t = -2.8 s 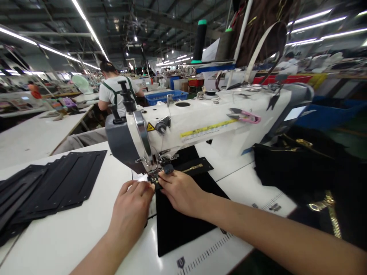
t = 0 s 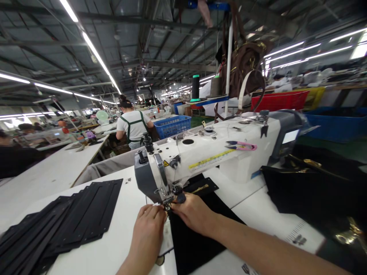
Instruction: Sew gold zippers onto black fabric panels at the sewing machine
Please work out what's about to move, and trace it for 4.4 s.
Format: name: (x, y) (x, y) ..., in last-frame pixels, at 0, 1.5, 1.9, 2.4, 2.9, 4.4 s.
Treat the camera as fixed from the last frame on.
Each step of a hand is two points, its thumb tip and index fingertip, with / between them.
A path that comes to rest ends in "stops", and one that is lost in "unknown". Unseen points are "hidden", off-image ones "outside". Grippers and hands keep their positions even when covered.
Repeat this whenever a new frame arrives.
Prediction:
black fabric panel with gold zipper: (198, 225) (189, 257) (196, 257) (191, 234) (198, 238) (203, 244)
left hand: (162, 213)/(167, 216) (160, 230)/(167, 225) (171, 246)/(178, 238) (168, 232)/(175, 233) (162, 256)/(172, 257) (163, 236)/(172, 220)
right hand: (175, 210)/(171, 212) outside (194, 221)/(201, 239) (189, 266)/(176, 266) unknown

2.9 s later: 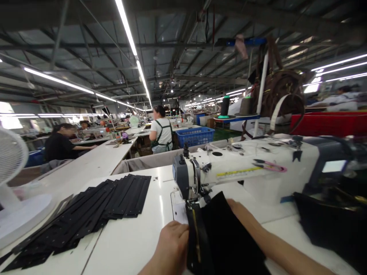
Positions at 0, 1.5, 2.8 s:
black fabric panel with gold zipper: (221, 237) (224, 247) (222, 244)
left hand: (189, 240)/(197, 245) (188, 227)/(196, 218) (194, 233)/(201, 229)

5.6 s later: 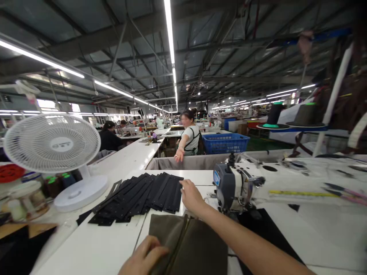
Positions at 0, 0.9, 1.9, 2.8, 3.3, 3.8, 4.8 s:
olive fabric panel with zipper: (186, 246) hidden outside outside outside outside outside
gold zipper slider: hidden hidden (194, 272) outside outside outside outside
right hand: (183, 187)/(179, 180) (183, 186)/(185, 185) outside outside outside outside outside

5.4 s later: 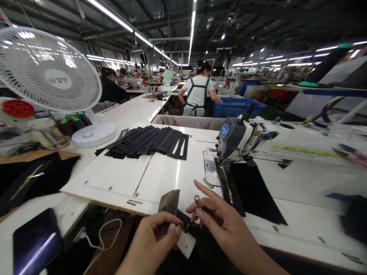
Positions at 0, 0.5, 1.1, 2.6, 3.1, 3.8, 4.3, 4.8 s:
olive fabric panel with zipper: (185, 233) (189, 234) (188, 234) (186, 229) (190, 232) (189, 234) (189, 239) (188, 260)
gold zipper slider: (198, 204) (198, 203) (196, 210) (186, 229) (182, 252) (184, 246) (184, 249) (186, 273)
left hand: (188, 229)/(183, 228) (192, 224)/(186, 225) (191, 225)/(187, 223) (178, 231)/(179, 230) (176, 252)/(185, 252) (174, 248)/(181, 248) (178, 253)/(180, 250) outside/(179, 269)
right hand: (198, 209)/(193, 186) (190, 208)/(194, 208) (190, 214)/(188, 213) (193, 231)/(186, 226) (201, 255)/(191, 259) (196, 240)/(188, 254) (198, 247)/(183, 248) (197, 265)/(179, 270)

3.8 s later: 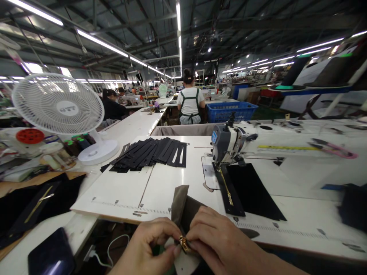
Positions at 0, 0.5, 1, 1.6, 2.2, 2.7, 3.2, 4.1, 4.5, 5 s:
olive fabric panel with zipper: (188, 233) (188, 237) (189, 256) (189, 250) (190, 252) (189, 251) (188, 248) (190, 247) (188, 246) (188, 244)
gold zipper slider: (184, 243) (184, 245) (187, 266) (187, 252) (188, 255) (187, 252) (188, 250) (189, 248) (186, 245) (187, 239)
left hand: (177, 247)/(183, 246) (180, 251)/(182, 249) (181, 270)/(183, 267) (185, 247)/(182, 251) (189, 246)/(185, 251) (189, 248)/(184, 248) (187, 242)/(183, 246) (191, 241)/(184, 244) (187, 238)/(184, 242) (189, 233)/(184, 237)
right hand: (194, 237)/(188, 249) (196, 243)/(183, 244) (196, 259)/(181, 264) (195, 246)/(183, 251) (196, 248)/(184, 255) (195, 254)/(185, 253) (194, 251)/(186, 254) (196, 248)/(189, 251) (191, 242)/(189, 251) (199, 246)/(187, 243)

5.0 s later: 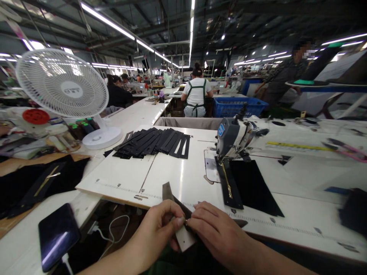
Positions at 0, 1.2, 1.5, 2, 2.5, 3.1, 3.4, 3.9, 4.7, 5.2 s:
olive fabric panel with zipper: (186, 228) (188, 229) (186, 228) (187, 225) (192, 229) (192, 239) (195, 245) (197, 243) (195, 243) (198, 245)
gold zipper slider: (186, 223) (188, 230) (186, 232) (187, 231) (184, 241) (187, 226) (189, 219) (190, 218) (189, 218) (193, 224)
left hand: (189, 218)/(183, 221) (178, 239)/(183, 233) (175, 234)/(181, 238) (184, 232)/(180, 241) unknown
right hand: (198, 230)/(186, 227) (200, 255)/(187, 245) (198, 252)/(185, 241) (198, 255)/(185, 242) (201, 268)/(181, 259) (200, 234)/(185, 223) (194, 208)/(188, 210) (195, 207)/(189, 210) (196, 210)/(195, 214) (197, 206)/(200, 216)

